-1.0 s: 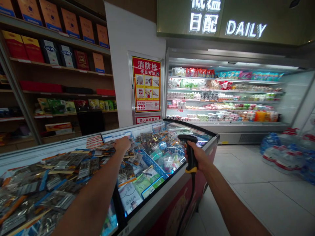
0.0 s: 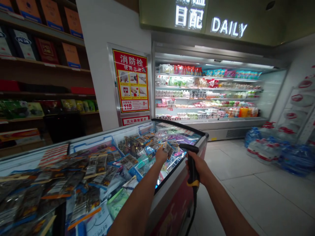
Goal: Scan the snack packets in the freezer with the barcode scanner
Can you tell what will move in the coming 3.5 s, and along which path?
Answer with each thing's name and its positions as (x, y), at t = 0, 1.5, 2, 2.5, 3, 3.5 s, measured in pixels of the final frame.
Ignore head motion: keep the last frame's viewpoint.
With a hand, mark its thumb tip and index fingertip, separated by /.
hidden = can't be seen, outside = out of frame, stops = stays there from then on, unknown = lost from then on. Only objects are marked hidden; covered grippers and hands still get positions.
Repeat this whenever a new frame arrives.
black and yellow barcode scanner: (192, 164) (136, 175) (126, 179) (139, 172) (167, 158) (177, 159)
blue-edged snack packet: (167, 151) (119, 152) (115, 159) (109, 153) (81, 152) hidden
left hand: (168, 150)/(165, 149) (115, 157)/(114, 150) (105, 169)/(111, 162) (99, 165)/(105, 157) (85, 154)/(87, 149) (129, 159)/(129, 159)
right hand: (188, 151)/(187, 156) (131, 156)/(129, 164) (122, 158)/(117, 169) (133, 155)/(132, 161) (164, 146)/(163, 152) (174, 148)/(173, 152)

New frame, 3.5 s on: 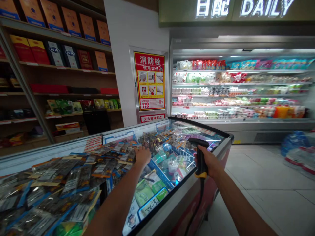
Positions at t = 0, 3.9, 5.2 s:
black and yellow barcode scanner: (201, 157) (176, 164) (216, 148)
left hand: (151, 152)/(151, 153) (144, 145)/(142, 145) (182, 134)/(176, 131)
right hand: (197, 146)/(196, 150) (172, 148)/(170, 154) (214, 138)/(210, 140)

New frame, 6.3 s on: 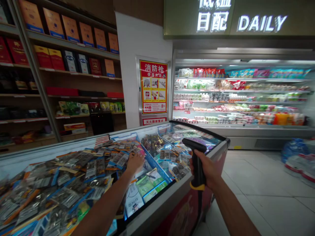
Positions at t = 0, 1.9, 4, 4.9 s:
black and yellow barcode scanner: (197, 164) (158, 178) (170, 177) (173, 171)
orange-edged snack packet: hidden hidden (146, 144) (123, 143)
left hand: (143, 159)/(145, 158) (134, 145)/(133, 141) (144, 146)/(144, 146) (117, 142)/(115, 141)
right hand: (194, 151)/(191, 154) (157, 159)/(153, 166) (168, 160)/(164, 166) (171, 156)/(168, 162)

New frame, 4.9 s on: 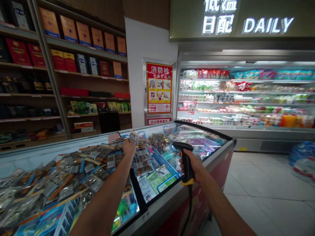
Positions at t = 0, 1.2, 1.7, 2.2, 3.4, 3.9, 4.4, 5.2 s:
black and yellow barcode scanner: (186, 163) (203, 164) (191, 164) (189, 163) (189, 161) (188, 160) (186, 160) (213, 162)
blue-edged snack packet: hidden (176, 154) (166, 149) (163, 148) (164, 146) (164, 145) (164, 146) (154, 152)
left hand: (131, 138)/(129, 137) (178, 151)/(175, 150) (164, 145)/(164, 145) (162, 145)/(162, 146) (161, 143)/(161, 143) (162, 142)/(161, 142) (162, 143)/(161, 143) (162, 154)/(164, 153)
right hand: (183, 150)/(181, 155) (200, 151)/(198, 156) (188, 149)/(184, 155) (186, 149)/(182, 154) (185, 146)/(183, 153) (186, 146)/(182, 151) (184, 146)/(181, 152) (212, 150)/(210, 154)

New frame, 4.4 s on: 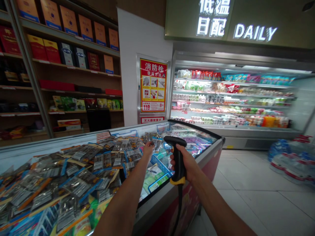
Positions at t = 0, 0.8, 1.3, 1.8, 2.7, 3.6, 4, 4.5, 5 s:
black and yellow barcode scanner: (178, 159) (204, 160) (213, 163) (207, 163) (191, 160) (201, 161) (205, 160) (183, 160) (156, 160)
blue-edged snack packet: (157, 146) (146, 151) hidden hidden hidden hidden hidden hidden hidden
clear snack packet with barcode label: hidden hidden (182, 154) (183, 151) (153, 142) hidden hidden hidden hidden
orange-edged snack packet: hidden hidden hidden hidden hidden hidden hidden (172, 151) (128, 149)
left hand: (154, 142)/(154, 142) (155, 153)/(156, 153) (188, 155)/(181, 150) (180, 150)/(178, 150) (152, 145)/(149, 145) (168, 148)/(169, 143) (181, 153)/(180, 151) (172, 150)/(170, 148) (130, 151)/(128, 146)
right hand: (177, 145)/(174, 151) (203, 148)/(201, 153) (211, 150)/(207, 154) (206, 151)/(203, 155) (188, 147)/(186, 153) (199, 148)/(197, 153) (203, 148)/(200, 153) unknown

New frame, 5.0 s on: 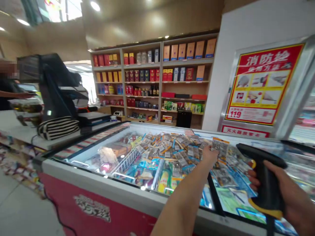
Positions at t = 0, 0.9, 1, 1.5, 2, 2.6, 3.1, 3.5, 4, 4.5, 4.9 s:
black and yellow barcode scanner: (266, 180) (241, 176) (239, 175) (240, 172) (274, 181) (249, 163) (210, 154) (216, 165) (222, 167) (222, 167) (216, 163)
orange-edged snack packet: (220, 149) (204, 147) (205, 145) (208, 144) (210, 146) (210, 148) hidden hidden hidden hidden hidden
blue-edged snack packet: hidden hidden hidden hidden hidden hidden hidden (256, 161) (268, 165) (269, 166) (265, 168)
left hand: (218, 153)/(216, 147) (204, 155)/(207, 148) (204, 155)/(207, 148) (206, 152)/(207, 149) (206, 152)/(208, 146) (243, 160)/(246, 162) (211, 148)/(213, 156) (217, 156)/(221, 168) (220, 157)/(226, 171) (221, 156)/(229, 171) (215, 152)/(223, 164)

